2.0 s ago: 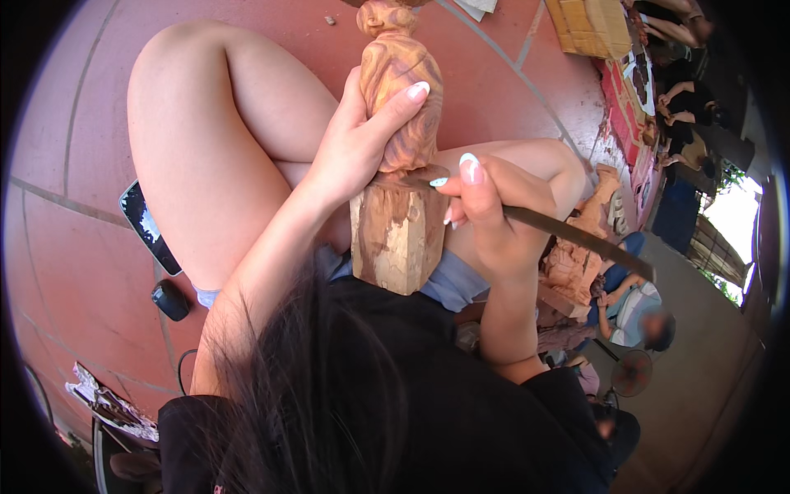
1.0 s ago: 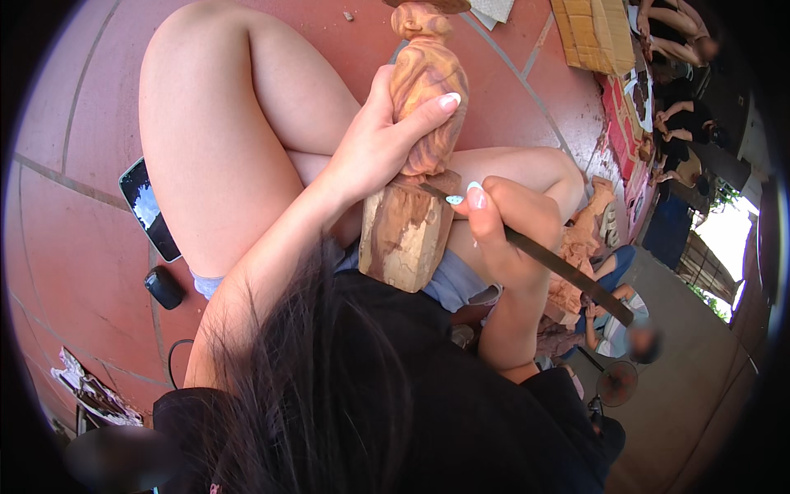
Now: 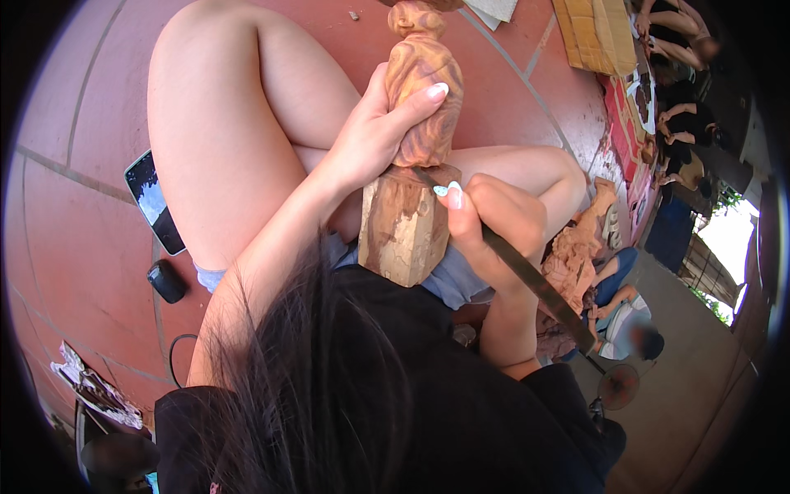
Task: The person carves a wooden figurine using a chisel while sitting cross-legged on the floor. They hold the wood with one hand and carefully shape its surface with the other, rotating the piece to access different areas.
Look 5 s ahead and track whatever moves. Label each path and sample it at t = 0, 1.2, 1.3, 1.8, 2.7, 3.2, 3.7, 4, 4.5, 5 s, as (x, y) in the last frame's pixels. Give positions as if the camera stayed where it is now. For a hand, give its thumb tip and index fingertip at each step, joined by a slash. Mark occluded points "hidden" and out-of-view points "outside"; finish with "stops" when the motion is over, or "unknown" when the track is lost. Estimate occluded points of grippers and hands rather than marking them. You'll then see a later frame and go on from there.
long flat metal chisel: (509, 253) (544, 229) (541, 235) (537, 224) (541, 232) (534, 231) (523, 234) (514, 237) (507, 220) (512, 206)
left hand: (438, 84)/(427, 69) (446, 93)/(435, 66) (446, 91)/(434, 65) (455, 97)/(441, 69) (467, 95)/(442, 75) (460, 91)/(443, 69) (439, 95)/(433, 68) (410, 96)/(415, 76) (401, 84)/(417, 95) (400, 84)/(417, 93)
right hand: (456, 190)/(470, 213) (469, 178)/(489, 207) (469, 179)/(490, 207) (474, 178)/(483, 204) (476, 179)/(500, 208) (481, 182)/(490, 210) (482, 186)/(462, 201) (475, 189)/(451, 200) (473, 184)/(452, 207) (478, 171)/(446, 191)

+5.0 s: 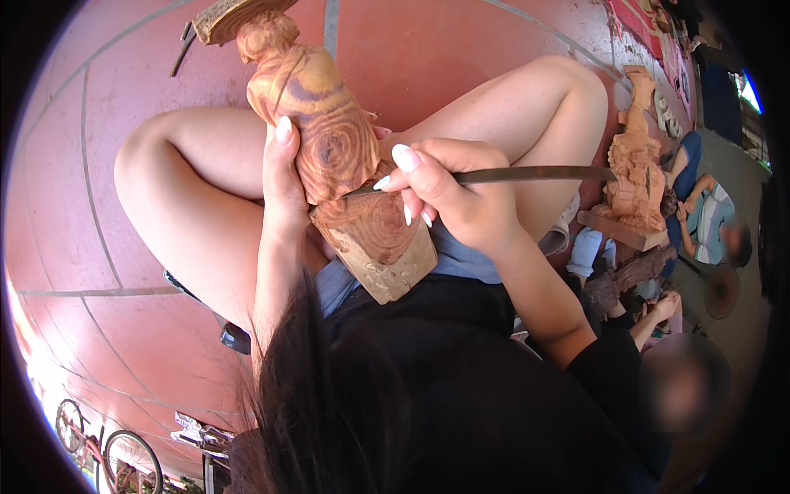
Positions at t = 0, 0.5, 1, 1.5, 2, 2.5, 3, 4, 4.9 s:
carved wooden figurine with block base: (342, 168) (347, 170) (357, 156) (373, 151) (375, 149) (370, 145) (374, 175) stops
long flat metal chisel: (481, 175) (493, 196) (489, 218) (510, 197) (506, 218) (536, 138) (511, 170) (490, 194) (500, 189)
left hand: (281, 119)/(333, 96) (282, 112)/(348, 98) (312, 93)/(327, 75) (351, 76)/(343, 63) (365, 74)/(356, 68) (332, 64)/(348, 76) (344, 84)/(370, 96) stops
right hand: (406, 160)/(394, 193) (402, 172)/(399, 196) (402, 172)/(407, 193) (394, 165)/(431, 176) (405, 178)/(440, 185) (473, 97)/(453, 97) (430, 166)/(425, 153) (408, 185)/(405, 172) (413, 177)/(409, 162)

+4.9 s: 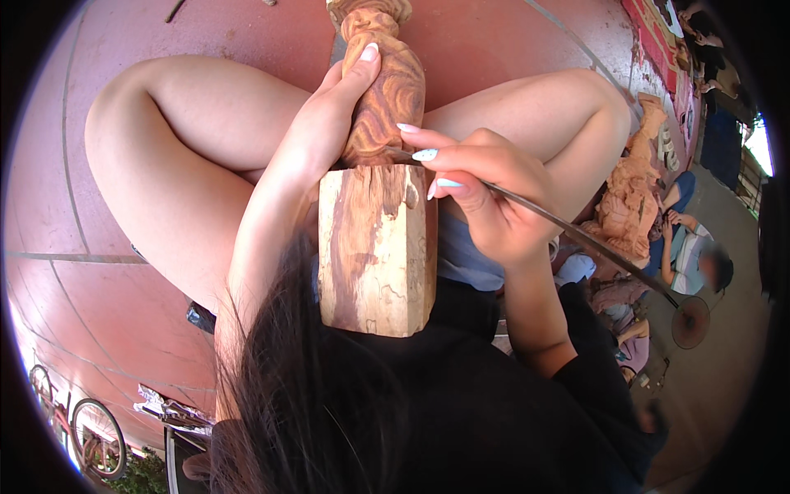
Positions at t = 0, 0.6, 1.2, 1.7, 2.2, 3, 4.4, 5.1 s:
carved wooden figurine with block base: (379, 153) (381, 151) (382, 153) (387, 158) (384, 154) (386, 152) (402, 150) (413, 150)
long flat metal chisel: (535, 209) (521, 210) (550, 189) (520, 239) (543, 208) (546, 201) (541, 250) (520, 273)
left hand: (371, 48)/(387, 70) (372, 47)/(388, 69) (372, 48)/(393, 67) (384, 46)/(395, 62) (374, 47)/(391, 63) (378, 45)/(388, 62) (385, 48)/(384, 60) (391, 50)/(379, 59)
right hand: (437, 175)/(435, 156) (429, 190)/(429, 162) (432, 187)/(432, 156) (418, 213)/(426, 174) (424, 200)/(427, 167) (455, 189)/(455, 162) (439, 199)/(431, 175) (450, 212)/(424, 185)

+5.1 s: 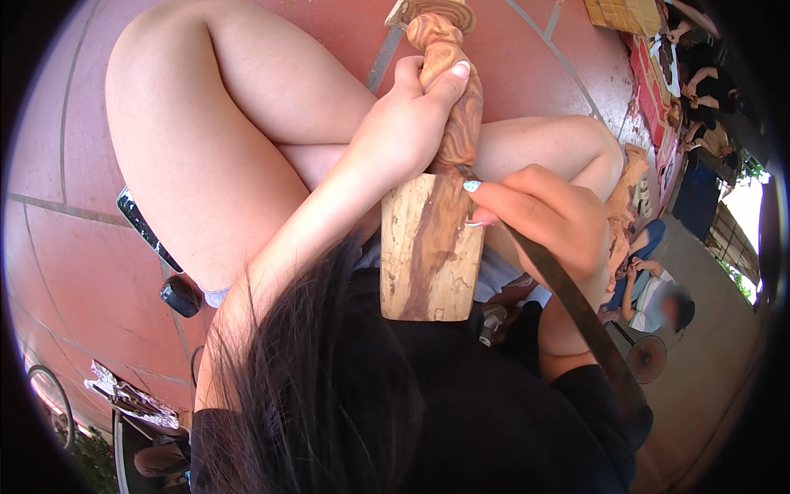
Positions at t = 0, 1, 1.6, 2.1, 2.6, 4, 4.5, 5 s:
carved wooden figurine with block base: (444, 161) (425, 155) (431, 163) (432, 165) (426, 152) (427, 125) stops
long flat metal chisel: (553, 273) (576, 209) (563, 238) (537, 269) (562, 240) (534, 254) (523, 266) (527, 259)
left hand: (456, 67)/(426, 71) (444, 59)/(434, 77) (474, 78)/(434, 99) (473, 82)/(408, 97) (454, 55)/(423, 76) (422, 32)/(394, 50) (424, 31)/(396, 50) unknown
right hand: (498, 218)/(485, 190) (558, 183)/(524, 160) (511, 198)/(511, 178) (489, 211)/(496, 195) (527, 208)/(525, 188) (455, 196)/(484, 176) (449, 205)/(476, 181) (470, 184)/(480, 170)

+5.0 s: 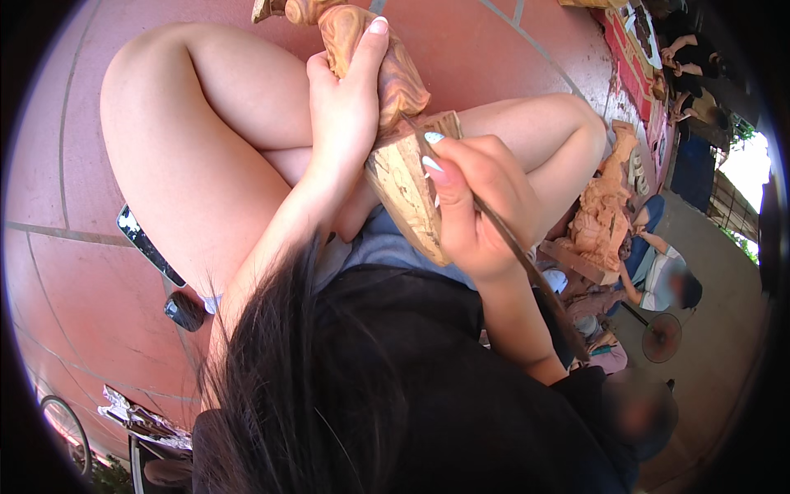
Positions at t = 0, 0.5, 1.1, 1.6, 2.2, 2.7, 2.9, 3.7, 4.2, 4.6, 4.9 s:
carved wooden figurine with block base: (396, 119) (395, 119) (396, 119) (401, 118) (399, 117) (395, 119) (395, 119) (401, 123) (411, 136) (412, 124) (411, 125)
long flat metal chisel: (501, 226) (500, 229) (506, 226) (506, 221) (516, 217) (513, 216) (515, 216) (552, 153) (559, 155) (571, 156) (566, 123)
right hand: (433, 160)/(441, 145) (432, 164)/(437, 150) (429, 170)/(434, 155) (421, 165)/(440, 139) (436, 156)/(443, 143) (441, 156)/(442, 150) (444, 158)/(446, 151) (537, 125)/(513, 101) (543, 154)/(526, 127) (482, 145)/(485, 122) (474, 125)/(469, 118)

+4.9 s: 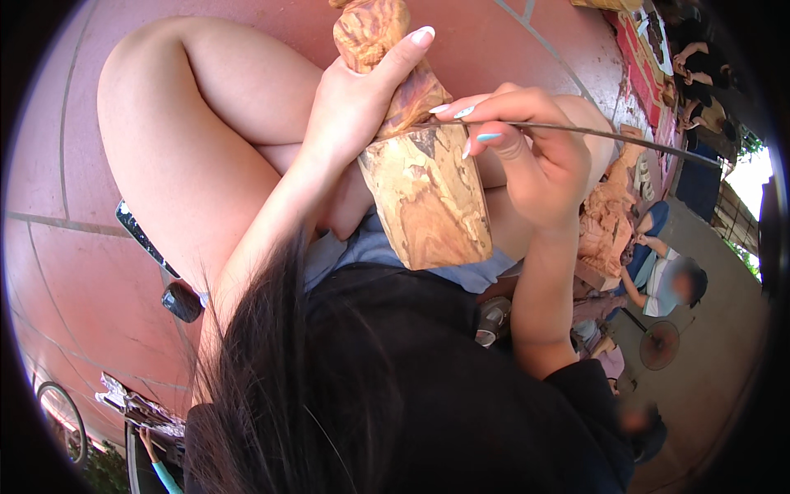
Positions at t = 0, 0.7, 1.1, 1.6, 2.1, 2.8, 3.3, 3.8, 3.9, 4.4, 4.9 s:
carved wooden figurine with block base: (411, 122) (414, 123) (413, 122) (414, 119) (416, 118) (413, 118) (403, 124) (404, 129) (402, 129) (391, 133) (404, 130)
long flat metal chisel: (574, 130) (569, 131) (570, 133) (568, 104) (583, 82) (552, 89) (578, 91) (574, 116) (556, 112) (588, 103) hidden
left hand: (426, 37)/(414, 64) (424, 44)/(413, 67) (421, 43)/(411, 66) (420, 42)/(410, 69) (426, 43)/(412, 69) (420, 44)/(412, 68) (412, 49)/(406, 65) (414, 51)/(407, 67) (412, 50)/(405, 66) (399, 56)/(395, 69) (412, 47)/(413, 65)
right hand: (476, 127)/(471, 119) (488, 123)/(481, 111) (481, 118)/(477, 114) (468, 103)/(466, 106) (502, 81)/(492, 84) (473, 93)/(468, 93) (497, 91)/(490, 89) (492, 119)/(482, 106) (458, 128)/(456, 109) (531, 96)/(517, 92) (675, 134)/(636, 37)

